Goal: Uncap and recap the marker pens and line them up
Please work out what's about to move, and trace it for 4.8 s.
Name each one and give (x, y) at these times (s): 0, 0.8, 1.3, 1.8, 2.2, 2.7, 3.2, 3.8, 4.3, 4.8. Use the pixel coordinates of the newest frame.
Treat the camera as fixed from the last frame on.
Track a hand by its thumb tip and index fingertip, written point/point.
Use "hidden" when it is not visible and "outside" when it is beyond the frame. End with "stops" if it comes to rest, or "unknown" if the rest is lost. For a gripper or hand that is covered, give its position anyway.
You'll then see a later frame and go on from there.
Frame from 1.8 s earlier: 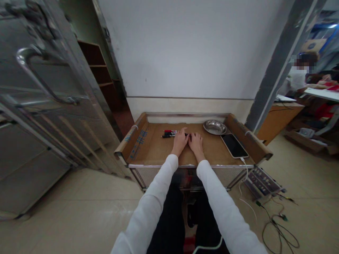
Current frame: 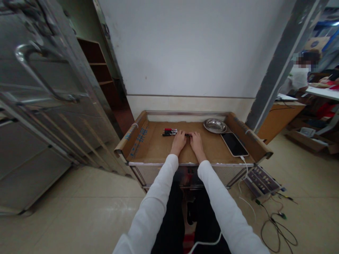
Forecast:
black marker pen: (169, 135) (169, 135) (169, 135) (169, 135) (169, 135) (169, 135) (188, 135) (187, 134) stops
left hand: (184, 136)/(186, 135) (184, 135)/(184, 136) (182, 136)/(185, 136) (183, 137)/(185, 135) (181, 136)/(182, 134) (177, 136)/(173, 131) (188, 135)/(188, 134) (188, 135)/(186, 132) (185, 131)/(184, 127) (181, 130)/(181, 127)

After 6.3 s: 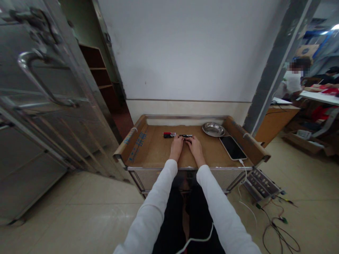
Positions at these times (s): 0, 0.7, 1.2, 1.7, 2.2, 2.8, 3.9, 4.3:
black marker pen: (170, 133) (170, 133) (170, 133) (170, 133) (170, 133) (171, 133) (182, 136) (182, 136)
left hand: (183, 139)/(184, 139) (183, 140)/(185, 140) (185, 140)/(184, 141) (182, 140)/(184, 140) (174, 139)/(171, 135) (174, 139)/(172, 136) (182, 135)/(179, 130) (180, 135)/(178, 129)

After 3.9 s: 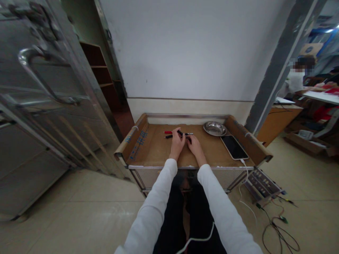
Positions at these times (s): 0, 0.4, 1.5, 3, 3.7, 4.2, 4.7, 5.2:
left hand: (183, 134)/(181, 129) (181, 134)/(179, 128) (179, 134)/(179, 130) (182, 135)/(185, 128) (185, 136)/(185, 136) (183, 140)/(185, 138) stops

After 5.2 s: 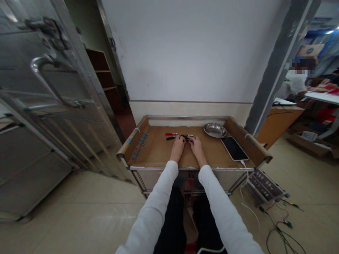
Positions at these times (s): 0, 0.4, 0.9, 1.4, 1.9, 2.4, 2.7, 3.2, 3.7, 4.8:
black marker pen: (172, 138) (172, 138) (172, 138) (172, 138) (177, 136) (187, 138) (184, 138) (182, 137) (187, 138) (186, 140)
left hand: (185, 142)/(185, 141) (184, 142)/(184, 140) (184, 142)/(184, 141) (174, 139)/(174, 136) (176, 138)/(176, 136) (187, 137)/(186, 135) (182, 135)/(181, 135) (174, 133)/(174, 133) (185, 138)/(183, 139) (181, 140)/(183, 138)

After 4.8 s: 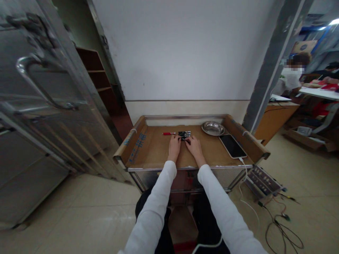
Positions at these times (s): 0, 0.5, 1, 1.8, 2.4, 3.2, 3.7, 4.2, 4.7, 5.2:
red marker pen: (169, 133) (169, 133) (169, 133) (169, 133) (169, 133) (167, 141) (185, 138) (183, 137) (182, 138) (184, 139)
left hand: (179, 139)/(181, 137) (180, 141)/(182, 141) (181, 142)/(182, 141) (180, 141)/(180, 140) (174, 140)/(173, 133) (173, 139)/(171, 137) (187, 140)/(186, 137) (183, 137)/(181, 132) (177, 135)/(175, 131) (180, 139)/(180, 138)

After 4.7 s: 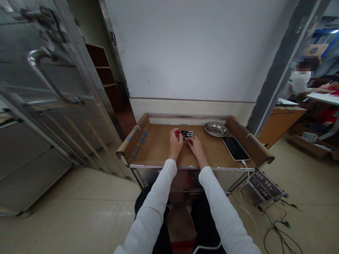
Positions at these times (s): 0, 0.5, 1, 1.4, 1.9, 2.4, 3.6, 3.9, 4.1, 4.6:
left hand: (180, 134)/(178, 130) (182, 138)/(182, 137) (183, 141)/(184, 140) (184, 141)/(184, 140) (183, 140)/(183, 140) (175, 139)/(174, 137) (175, 138)/(174, 136) (175, 138)/(175, 136) (175, 137)/(175, 136) (183, 142)/(186, 141)
right hand: (188, 141)/(186, 141) (192, 138)/(190, 138) (189, 140)/(186, 137) (189, 141)/(189, 141) (193, 141)/(191, 140) (196, 141)/(197, 136) (195, 140)/(195, 138) (195, 140)/(195, 137) (195, 140)/(195, 139) (191, 142)/(189, 141)

